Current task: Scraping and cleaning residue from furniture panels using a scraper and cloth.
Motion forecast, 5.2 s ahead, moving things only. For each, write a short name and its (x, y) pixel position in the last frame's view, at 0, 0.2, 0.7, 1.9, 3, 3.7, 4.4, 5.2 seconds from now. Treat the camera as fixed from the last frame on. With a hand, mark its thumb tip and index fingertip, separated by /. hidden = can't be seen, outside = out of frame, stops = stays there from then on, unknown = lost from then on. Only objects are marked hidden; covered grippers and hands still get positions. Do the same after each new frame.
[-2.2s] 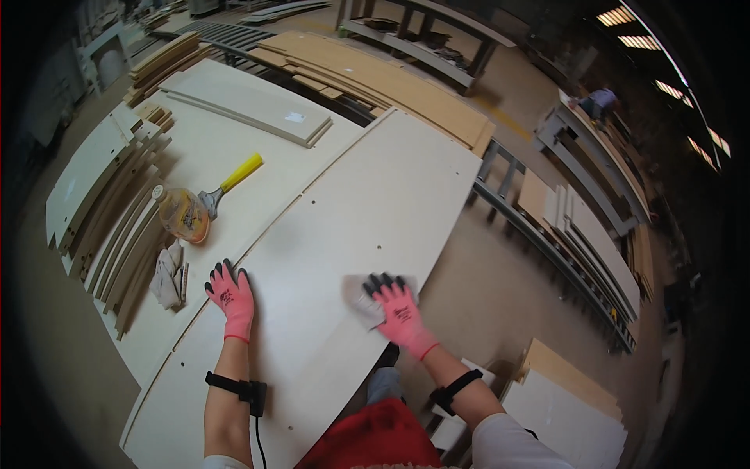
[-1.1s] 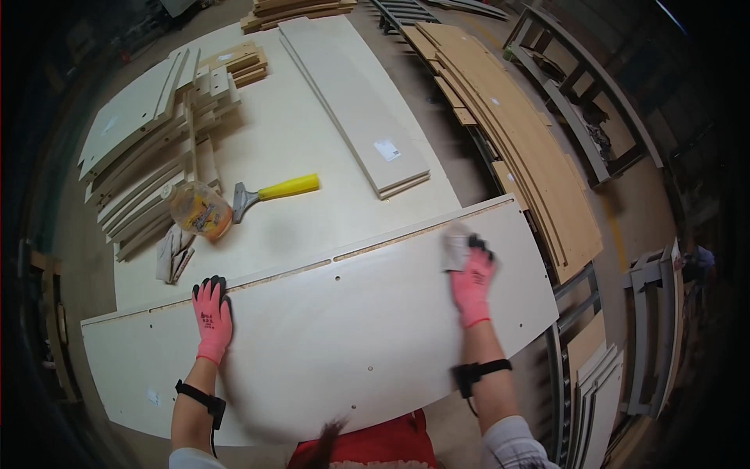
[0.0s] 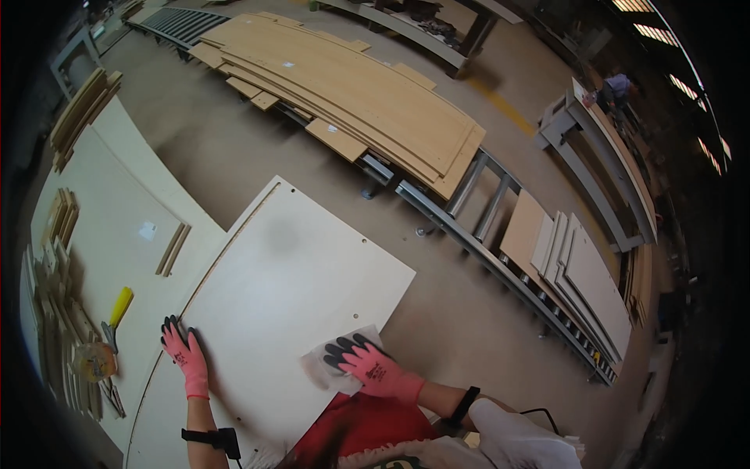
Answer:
large white furniture panel: (240, 375) (240, 375) (224, 397) (211, 426) (200, 352) (221, 362) (244, 345) (244, 345)
folded beige wiping cloth: (334, 360) (379, 265) (290, 204) hidden (377, 305) (382, 312) (284, 376) (405, 246)
left hand: (188, 335)/(170, 320) (272, 439)/(237, 411) (253, 464)/(232, 452) outside (101, 335)/(105, 340) (134, 351)/(136, 354) (153, 324)/(142, 304) (173, 306)/(162, 290)
right hand: (357, 388)/(341, 364) (384, 290)/(384, 255) (296, 229)/(297, 198) (283, 283)/(261, 280) (390, 284)/(367, 274) (392, 293)/(379, 287) (300, 407)/(296, 381) (390, 272)/(416, 249)

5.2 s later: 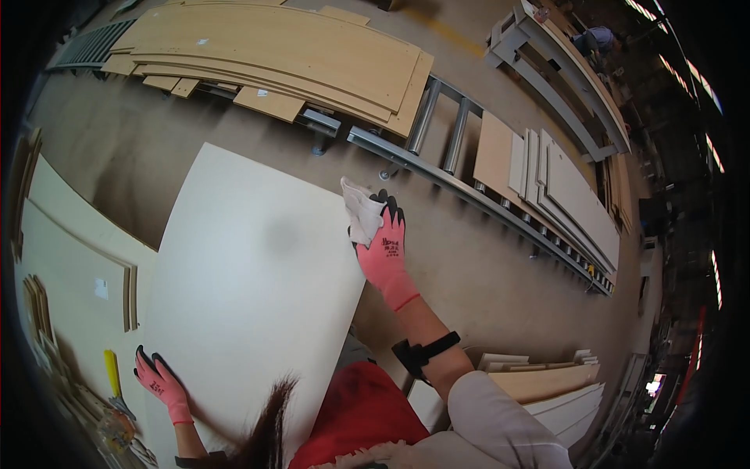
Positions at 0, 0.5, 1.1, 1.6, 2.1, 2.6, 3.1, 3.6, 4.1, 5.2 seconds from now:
folded beige wiping cloth: (363, 212) (344, 259) (356, 225) (205, 166) (275, 178) (215, 200) (252, 144) (241, 140) (237, 145) (232, 159)
crumpled beige rag: (141, 453) (141, 453) (141, 453) (141, 453) (141, 453) (141, 453) (141, 453) (141, 453) (149, 439) (116, 392)
left hand: (156, 361)/(139, 350) (154, 365)/(137, 354) (159, 367)/(141, 356) (163, 372)/(141, 358) (168, 369)/(145, 357) (162, 353)/(146, 348) (168, 347)/(158, 345) (153, 456)/outside (163, 453)/(152, 451) (118, 410)/(105, 402)
right hand: (355, 247)/(377, 213) (351, 286)/(367, 252) (343, 247)/(364, 216) (200, 178)/(201, 146) (272, 199)/(260, 162) (210, 233)/(190, 205) (245, 165)/(237, 140) (233, 163)/(230, 137) (223, 173)/(225, 152) (211, 183)/(222, 174)

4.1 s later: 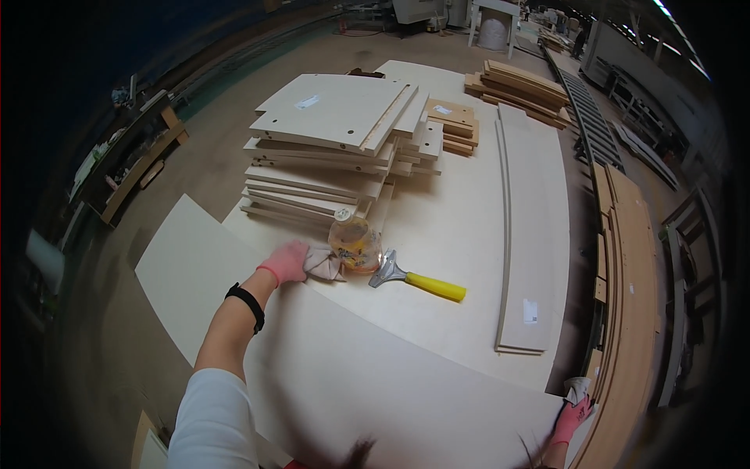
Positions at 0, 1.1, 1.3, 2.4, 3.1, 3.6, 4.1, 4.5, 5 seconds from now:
folded beige wiping cloth: (578, 390) (567, 385) (566, 386) (569, 401) (568, 398) (539, 410) (450, 429) stops
crumpled beige rag: (322, 263) (431, 296) (456, 244) (463, 244) stops
yellow-handled scraper: (418, 281) (418, 281) (418, 281) (418, 281) (418, 281) (418, 281) (418, 281) (412, 281) (558, 460)
left hand: (304, 274)/(304, 255) (411, 290)/(424, 277) (448, 254)/(451, 241) unknown
right hand: (572, 401)/(583, 397) (564, 389)/(567, 393) (561, 401)/(570, 399) (567, 412)/(584, 408) (568, 412)/(585, 405) (536, 428)/(559, 416) (437, 452)/(460, 408) (416, 297)/(425, 275) outside/(556, 464)

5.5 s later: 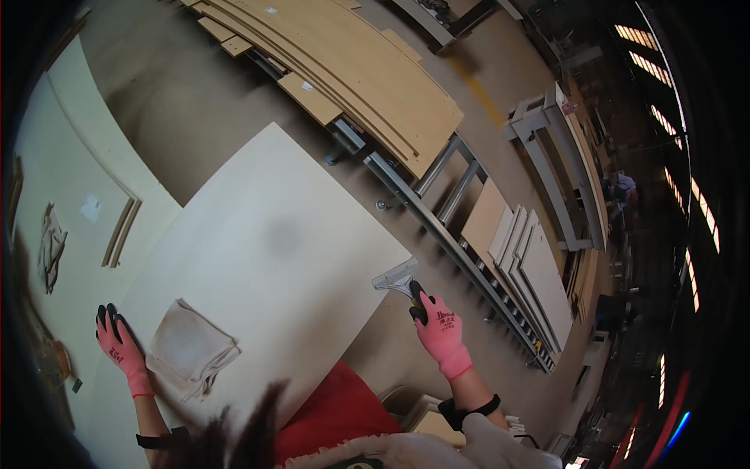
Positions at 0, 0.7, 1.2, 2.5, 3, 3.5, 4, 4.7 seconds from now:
yellow-handled scraper: (410, 295) (385, 245) (316, 160) (310, 131) (313, 124) (312, 125) (249, 166) (194, 216)
left hand: (116, 321)/(107, 307) (118, 327)/(109, 317) (122, 335)/(114, 324) (127, 339)/(116, 329) (127, 340)/(117, 330) (127, 339)/(116, 328) (127, 335)/(118, 323) (133, 338)/(118, 323)
right hand: (416, 322)/(423, 293) (402, 266)/(395, 242) (335, 174)/(326, 155) (334, 137)/(311, 131) (333, 124)/(311, 118) (336, 125)/(314, 121) (274, 162)/(253, 165) (215, 206)/(198, 210)

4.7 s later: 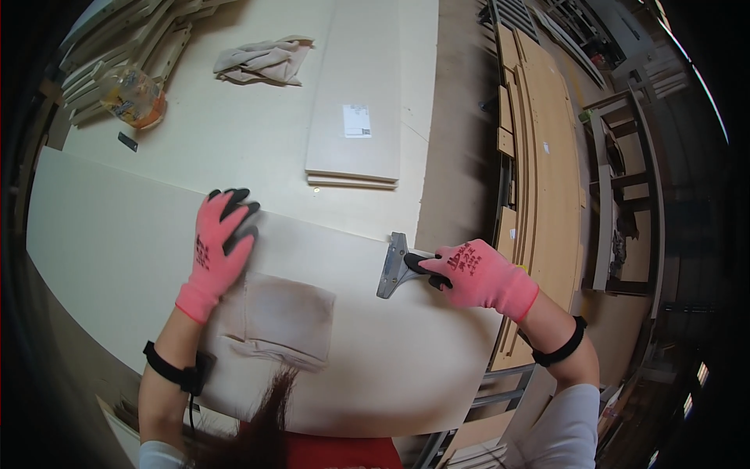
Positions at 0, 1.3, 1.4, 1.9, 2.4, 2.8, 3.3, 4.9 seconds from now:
yellow-handled scraper: (424, 267) (232, 205) (223, 202) (124, 167) (95, 183) (189, 197) (563, 355) (497, 386)
left hand: (246, 239)/(254, 213) (141, 344)/(132, 322) (141, 345)/(130, 322) (146, 351)/(139, 333) (128, 340)/(117, 327) (122, 322)/(111, 307) (256, 375)/(230, 353) (251, 367)/(227, 346)
right hand: (444, 286)/(427, 265) (245, 215)/(237, 200) (235, 212)/(227, 197) (127, 169)/(129, 162) (100, 190)/(98, 175) (201, 229)/(196, 174) (557, 367)/(566, 342) (490, 396)/(483, 392)

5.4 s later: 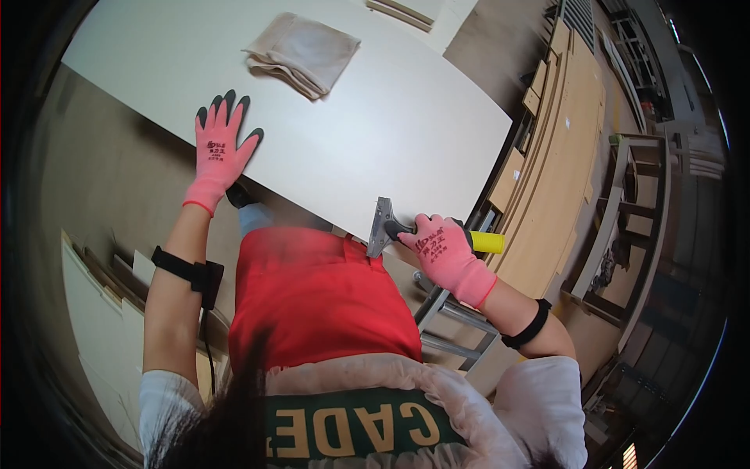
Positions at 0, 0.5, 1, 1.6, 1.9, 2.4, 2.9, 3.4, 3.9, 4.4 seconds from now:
yellow-handled scraper: (428, 237) (401, 220) (359, 184) (281, 145) (261, 134) (174, 91) (155, 81) (114, 56) (102, 52) (92, 50)
left hand: (254, 134)/(243, 99) (237, 132)/(222, 104) (194, 226)/(182, 212) (271, 220)/(264, 195) (281, 196)/(287, 188) (185, 137)/(193, 139) (176, 115)/(187, 117) (123, 97)/(133, 100) (102, 77)/(109, 83) (91, 70)/(96, 75)
right hand: (416, 249)/(407, 240) (394, 234)/(378, 223) (348, 194)/(339, 189) (274, 152)/(262, 145) (256, 148)/(240, 141) (169, 96)/(162, 96) (151, 90)/(147, 87) (108, 62)/(109, 63) (97, 60)/(96, 61) (87, 57)/(88, 57)

